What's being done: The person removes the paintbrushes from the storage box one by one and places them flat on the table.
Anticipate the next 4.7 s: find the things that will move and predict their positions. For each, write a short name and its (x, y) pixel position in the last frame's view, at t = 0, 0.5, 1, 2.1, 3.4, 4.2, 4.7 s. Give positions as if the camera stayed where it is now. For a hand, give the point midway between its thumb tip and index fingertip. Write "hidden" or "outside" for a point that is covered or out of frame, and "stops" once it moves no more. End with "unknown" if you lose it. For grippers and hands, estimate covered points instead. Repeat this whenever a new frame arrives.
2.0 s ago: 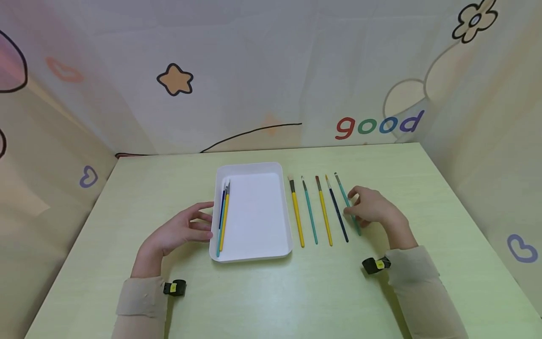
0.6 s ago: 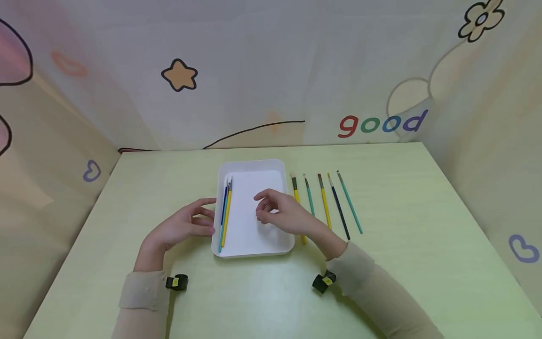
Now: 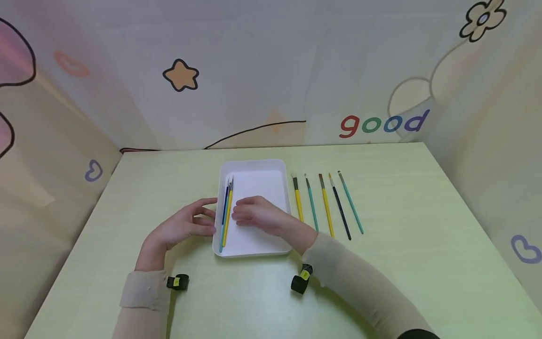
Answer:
teal paintbrush: (224, 218) (223, 217) (223, 217) (223, 218) (256, 208) (291, 198) (313, 194)
right hand: (240, 205) (232, 207) (231, 209) (226, 212) (258, 200) (291, 190) (312, 188)

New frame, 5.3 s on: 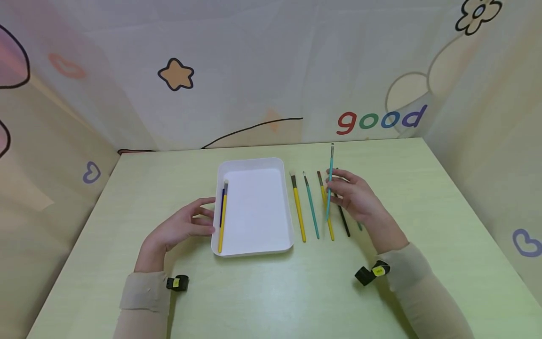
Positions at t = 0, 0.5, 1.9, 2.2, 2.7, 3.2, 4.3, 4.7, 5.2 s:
teal paintbrush: (329, 182) (336, 179) (340, 181) (340, 180) (340, 180) (344, 180) (360, 199) stops
right hand: (326, 176) (331, 173) (336, 175) (337, 175) (337, 175) (340, 175) (354, 192) stops

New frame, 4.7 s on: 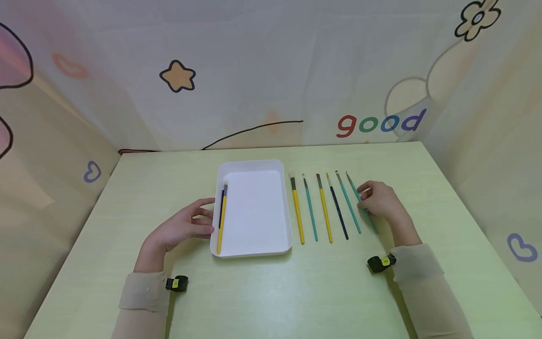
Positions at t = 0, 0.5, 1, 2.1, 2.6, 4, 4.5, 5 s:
right hand: (354, 196) (354, 196) (353, 196) (353, 194) (352, 187) (244, 202) (232, 206) (229, 206)

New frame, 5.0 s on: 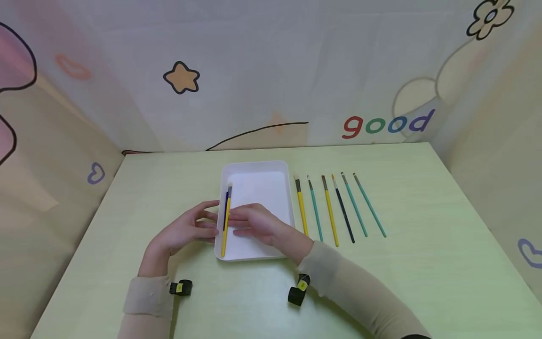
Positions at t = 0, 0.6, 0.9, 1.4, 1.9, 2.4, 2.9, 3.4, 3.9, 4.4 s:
yellow paintbrush: (227, 218) (225, 221) (225, 221) (224, 221) (224, 221) (229, 218) (238, 215) (259, 206) (296, 202) (328, 188)
right hand: (235, 210) (234, 212) (234, 212) (231, 215) (229, 219) (234, 217) (243, 213) (264, 203) (296, 195) (327, 182)

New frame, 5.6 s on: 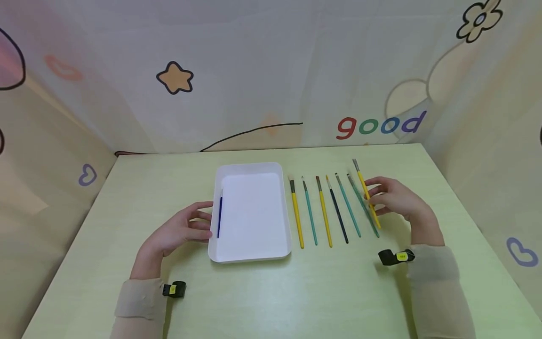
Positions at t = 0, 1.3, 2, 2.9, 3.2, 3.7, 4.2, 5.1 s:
yellow paintbrush: (367, 193) (376, 204) hidden (375, 205) stops
right hand: (361, 190) (369, 202) (345, 185) (266, 188) (255, 193) (241, 198) (235, 197) (232, 199)

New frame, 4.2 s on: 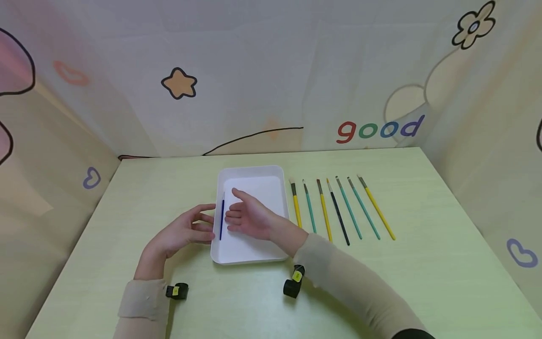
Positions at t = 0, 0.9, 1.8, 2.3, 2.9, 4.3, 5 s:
small dark blue paintbrush: (222, 216) (221, 216) (219, 224) (219, 225) (229, 223) (303, 203) (350, 198)
right hand: (237, 199) (235, 202) (225, 217) (224, 218) (233, 212) (302, 195) (345, 189)

